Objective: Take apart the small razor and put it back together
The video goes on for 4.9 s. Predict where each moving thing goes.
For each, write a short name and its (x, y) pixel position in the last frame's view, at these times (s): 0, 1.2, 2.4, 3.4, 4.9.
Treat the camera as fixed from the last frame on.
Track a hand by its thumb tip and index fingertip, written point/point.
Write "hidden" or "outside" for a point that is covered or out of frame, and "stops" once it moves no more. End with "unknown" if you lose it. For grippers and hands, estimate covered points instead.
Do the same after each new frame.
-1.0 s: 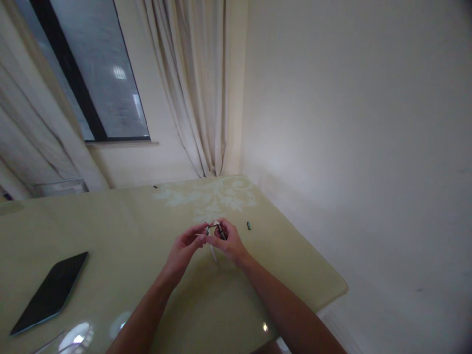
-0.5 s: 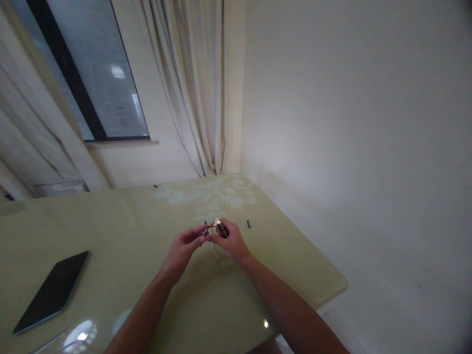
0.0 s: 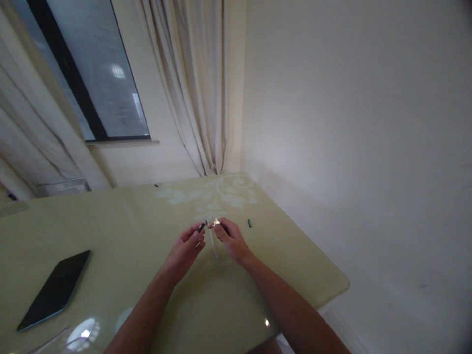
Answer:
silver and black razor handle: (223, 228) (213, 236) (214, 236) (220, 236) (257, 212)
thin white brush with dark bristles: (212, 242) (212, 242) (212, 242) (212, 242) (265, 201)
left hand: (200, 232)/(203, 226) (198, 236)/(201, 224) (207, 234)/(206, 229) (209, 238)/(209, 226) (250, 218)/(249, 217)
right hand: (213, 226)/(210, 231) (209, 229)/(208, 243) (209, 229)/(209, 243) (207, 234)/(206, 242) (259, 197)/(252, 203)

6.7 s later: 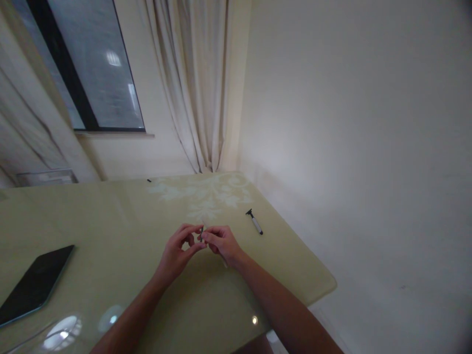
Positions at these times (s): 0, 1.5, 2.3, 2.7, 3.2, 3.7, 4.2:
thin white brush with dark bristles: (217, 250) (216, 227) (217, 231) stops
left hand: (204, 241)/(203, 227) (207, 240)/(206, 224) (206, 239)/(201, 226) (209, 240)/(204, 228) (205, 233)/(204, 235) (204, 237)/(208, 236) (204, 240)/(209, 236)
right hand: (202, 234)/(199, 239) (205, 231)/(205, 235) (204, 231)/(210, 227) (206, 232)/(212, 225) stops

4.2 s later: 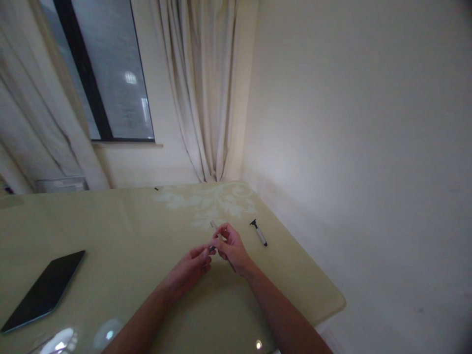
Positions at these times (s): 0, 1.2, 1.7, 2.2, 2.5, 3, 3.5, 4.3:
small razor blade cartridge: (211, 248) (201, 237) stops
thin white brush with dark bristles: (223, 244) (220, 246) (214, 245) (208, 250) (211, 247) stops
left hand: (208, 250)/(214, 247) (198, 241)/(203, 234) (197, 241)/(201, 236) unknown
right hand: (213, 240)/(219, 235) (214, 238)/(209, 230) (210, 239)/(204, 232) (204, 243)/(199, 236) stops

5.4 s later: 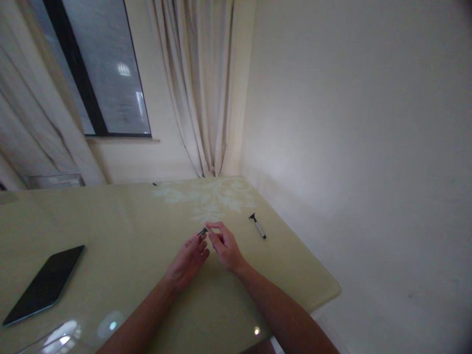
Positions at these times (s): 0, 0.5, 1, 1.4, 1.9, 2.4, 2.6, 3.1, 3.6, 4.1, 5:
silver and black razor handle: (259, 227) (259, 227) (259, 227) (259, 227) (259, 227) (259, 227) (259, 227) (259, 227) (255, 222) (218, 232) (199, 236)
small razor blade cartridge: (251, 215) (251, 215) (251, 215) (251, 215) (251, 215) (251, 215) (251, 215) (251, 215) (250, 216) (210, 221) (196, 222)
small razor blade cartridge: (202, 232) (201, 235) (196, 230) (241, 230) (245, 225) (245, 228) (245, 227) (244, 227) (185, 237) stops
thin white brush with dark bristles: (215, 238) (213, 241) (238, 239) (273, 211) (268, 215) (268, 215) (267, 217) (268, 217) (272, 230) (272, 230) (253, 224)
left hand: (199, 236)/(205, 233) (200, 236)/(207, 236) (193, 235)/(198, 228) (242, 236)/(242, 229) (245, 230)/(244, 223) (246, 231)/(243, 225) (246, 231)/(242, 224) (245, 231)/(243, 226) (183, 239)/(183, 234) (183, 238)/(185, 232) (184, 236)/(186, 230)
right hand: (208, 233)/(205, 228) (207, 234)/(203, 229) (213, 230)/(211, 217) (265, 205)/(261, 206) (264, 216)/(260, 216) (265, 221)/(261, 216) (265, 220)/(260, 216) (264, 218)/(262, 215) (256, 222)/(253, 221) (216, 230)/(217, 224) (256, 225)/(252, 221)

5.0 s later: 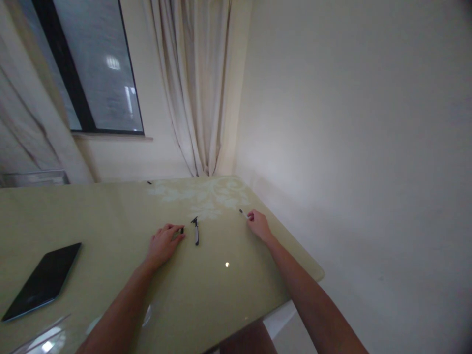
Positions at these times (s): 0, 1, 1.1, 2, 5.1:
silver and black razor handle: (197, 233) (193, 229) (196, 224) (211, 225) (239, 211)
small razor blade cartridge: (194, 219) (194, 218) (196, 212) (186, 224) hidden
thin white brush with dark bristles: (249, 219) (211, 234) (212, 225) stops
left hand: (182, 233)/(183, 227) (194, 236)/(189, 248) (198, 237)/(192, 248) (187, 228)/(189, 220) (217, 236)/(215, 233)
right hand: (251, 221)/(248, 218) (202, 221)/(205, 232) (200, 218)/(202, 231) (213, 208)/(211, 230) (247, 198)/(240, 216)

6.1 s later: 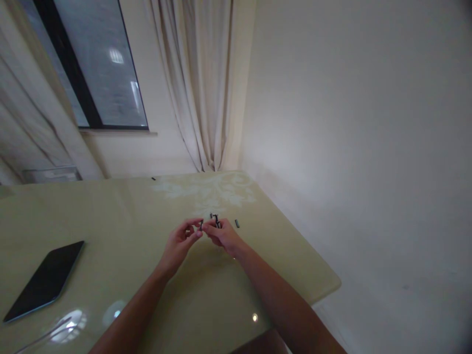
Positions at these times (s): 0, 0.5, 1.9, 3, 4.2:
right hand: (202, 226)/(204, 233) (200, 228)/(204, 234) (205, 228)/(210, 232) (200, 227)/(200, 222) (206, 219)/(207, 226)

